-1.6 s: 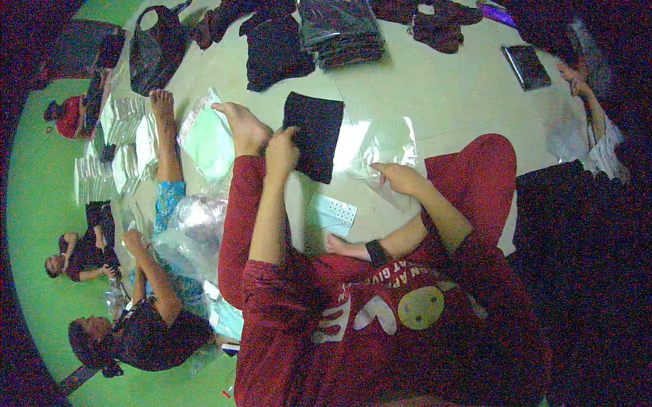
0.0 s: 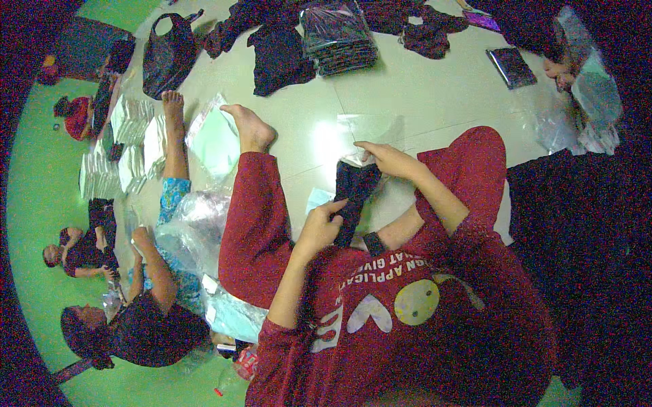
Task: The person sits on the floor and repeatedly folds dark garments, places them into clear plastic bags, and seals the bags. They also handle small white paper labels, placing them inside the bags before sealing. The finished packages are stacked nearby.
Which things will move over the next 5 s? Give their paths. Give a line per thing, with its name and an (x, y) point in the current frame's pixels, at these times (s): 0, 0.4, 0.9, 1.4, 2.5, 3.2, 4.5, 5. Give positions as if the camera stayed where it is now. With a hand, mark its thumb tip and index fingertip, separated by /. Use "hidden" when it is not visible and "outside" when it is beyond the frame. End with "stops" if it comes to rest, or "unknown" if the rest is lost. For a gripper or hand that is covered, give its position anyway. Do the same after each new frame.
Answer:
folded black garment: (354, 195) (328, 192) (348, 180) (340, 165) (343, 123) (339, 133) (337, 131) (331, 138)
clear plastic bag: (369, 144) (339, 139) (361, 138) (324, 133) (342, 118) (337, 127) (336, 126) (334, 139)
left hand: (339, 220)/(346, 204) (324, 206)/(326, 191) (334, 200)/(340, 185) (341, 187)/(337, 172) (345, 140)/(335, 133) (369, 162)/(361, 143) (323, 171)/(326, 176) (293, 166)/(297, 167)
right hand: (374, 161)/(355, 144) (331, 163)/(324, 129) (347, 153)/(359, 109) (374, 134)/(390, 102) (371, 148)/(372, 147) (378, 155)/(378, 154) (377, 158)/(374, 153) (379, 136)/(377, 140)

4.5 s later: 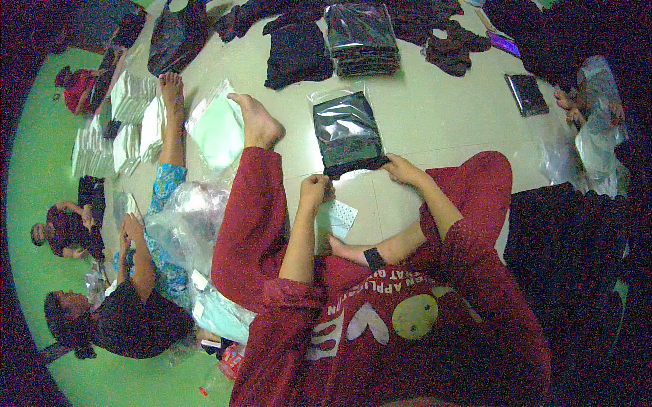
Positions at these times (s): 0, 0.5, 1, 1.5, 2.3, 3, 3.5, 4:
folded black garment: (347, 135) (348, 146) (344, 118) (344, 130) (339, 117) stops
clear plastic bag: (345, 130) (347, 147) (343, 120) (347, 136) (339, 121) stops
left hand: (328, 174)/(330, 180) (302, 169)/(305, 171) (279, 136)/(284, 134) (349, 124)/(330, 107) (376, 135)/(359, 109) (376, 169)/(376, 159) (378, 169)/(377, 158) (381, 160)/(378, 154)
right hand: (383, 167)/(380, 162) (393, 148)/(390, 152) (398, 110)/(393, 119) (385, 162)/(386, 165) (384, 169)/(385, 170) (372, 125)/(382, 74) (358, 135)/(370, 93) (358, 135)/(366, 97)

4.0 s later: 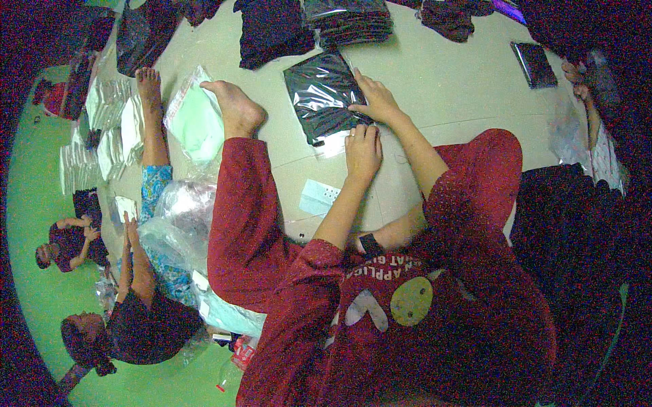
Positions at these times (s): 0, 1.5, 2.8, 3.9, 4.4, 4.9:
folded black garment: (326, 97) (330, 99) (331, 105) (413, 268) (338, 97) (327, 106)
clear plastic bag: (327, 101) (337, 107) (331, 112) hidden (342, 115) (326, 112)
left hand: (378, 137)/(374, 130) (377, 140)/(374, 137) (309, 159)/(313, 148) (242, 205)/(234, 203) (289, 118)/(290, 116) (319, 147)/(313, 142)
right hand: (350, 110)/(357, 68) (352, 109)/(354, 82) (409, 97)/(404, 65) (406, 138)/(401, 124) (387, 98)/(390, 98) (383, 123)/(388, 123)

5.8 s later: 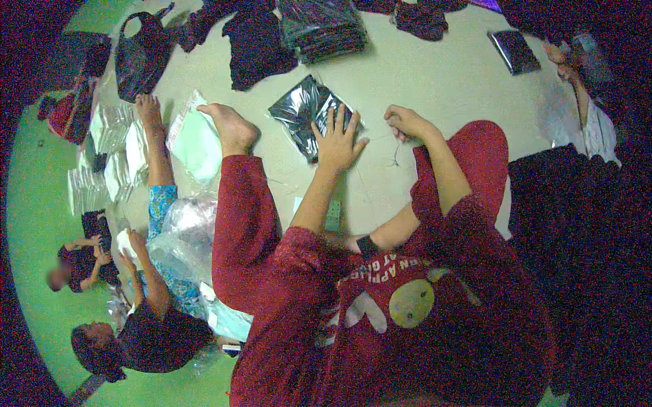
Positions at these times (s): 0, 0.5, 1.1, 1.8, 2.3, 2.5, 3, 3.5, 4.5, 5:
folded black garment: (311, 117) (313, 138) (319, 136) (313, 184) (313, 184) (313, 184) (313, 184) (313, 184) (313, 184) (336, 154)
clear plastic bag: (311, 117) (313, 138) (319, 136) (313, 184) (313, 184) (313, 184) (313, 184) (313, 184) (313, 184) (336, 154)
light blue sticker sheet: (328, 215) (328, 215) (328, 215) (328, 215) (327, 217) (323, 215) (336, 216) (352, 203) (348, 173) (369, 156)
left hand: (362, 140)/(354, 117) (288, 126)/(290, 114) (365, 149)/(337, 127) (300, 178)/(293, 169) (309, 203)/(299, 193) (299, 204)/(300, 199) (308, 184)/(305, 174) (343, 197)/(337, 183) (313, 145)/(314, 145) (309, 146)/(303, 134)
right hand: (387, 123)/(385, 119) (391, 120)/(389, 103) (376, 123)/(372, 105) (392, 107)/(383, 90) (393, 142)/(383, 124) (385, 152)/(373, 130) (347, 205)/(325, 168) (352, 195)/(337, 151) (368, 173)/(350, 136) (381, 157)/(367, 132)

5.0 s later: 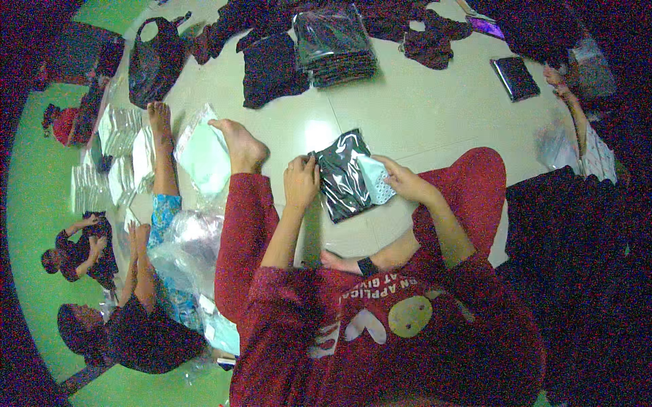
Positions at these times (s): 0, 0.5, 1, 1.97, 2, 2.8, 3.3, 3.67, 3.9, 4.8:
folded black garment: (346, 176) (350, 174) (364, 89) (333, 33) stops
clear plastic bag: (346, 176) (350, 174) (364, 89) (333, 33) stops
light blue sticker sheet: (375, 179) (393, 158) (439, 136) (432, 147) (431, 147) (427, 150) (273, 189) hidden hidden hidden
left hand: (316, 167)/(311, 156) (351, 145)/(334, 130) (305, 96)/(298, 71) (292, 56)/(289, 58) (291, 55)/(285, 58) (336, 115)/(324, 98) (263, 195)/(256, 180) (198, 210)/(190, 202) (222, 171)/(218, 169) (216, 170)/(214, 170)
right hand: (385, 181)/(372, 156) (405, 163)/(395, 140) (445, 146)/(443, 124) (437, 154)/(430, 133) (437, 154)/(430, 134) (430, 156)/(422, 133) (384, 195)/(364, 175) (387, 193)/(376, 176) (393, 192)/(380, 178) (390, 198)/(374, 179)

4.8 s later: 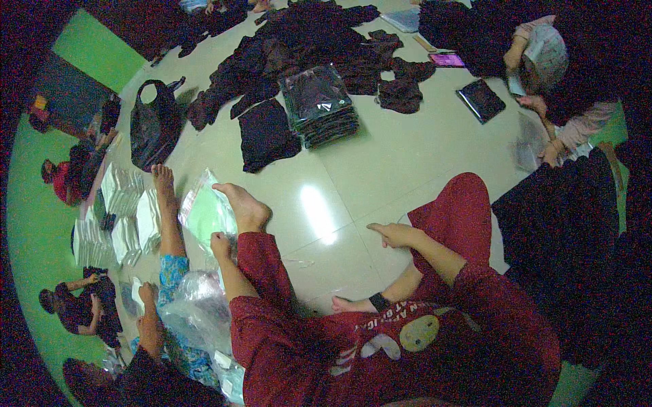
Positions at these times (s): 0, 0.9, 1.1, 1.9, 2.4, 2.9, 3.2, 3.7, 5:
clear plastic bag: (208, 216) (354, 253) (363, 238) (370, 256) (340, 237) (363, 246) (367, 251) (367, 244) (374, 247)
left hand: (221, 233)/(218, 232) (395, 269)/(392, 254) (352, 239)/(344, 230) (341, 238)/(341, 239) (334, 230)/(333, 235) (360, 234)/(360, 240) (365, 237)/(364, 245) (353, 239)/(354, 242) (360, 239)/(360, 248)
right hand: (387, 241)/(370, 227) (364, 241)/(351, 232) (372, 235)/(359, 227) (375, 240)/(365, 229) (373, 217)/(358, 199) (364, 250)/(349, 228) (370, 245)/(353, 225) (379, 229)/(364, 202) (375, 230)/(362, 198)

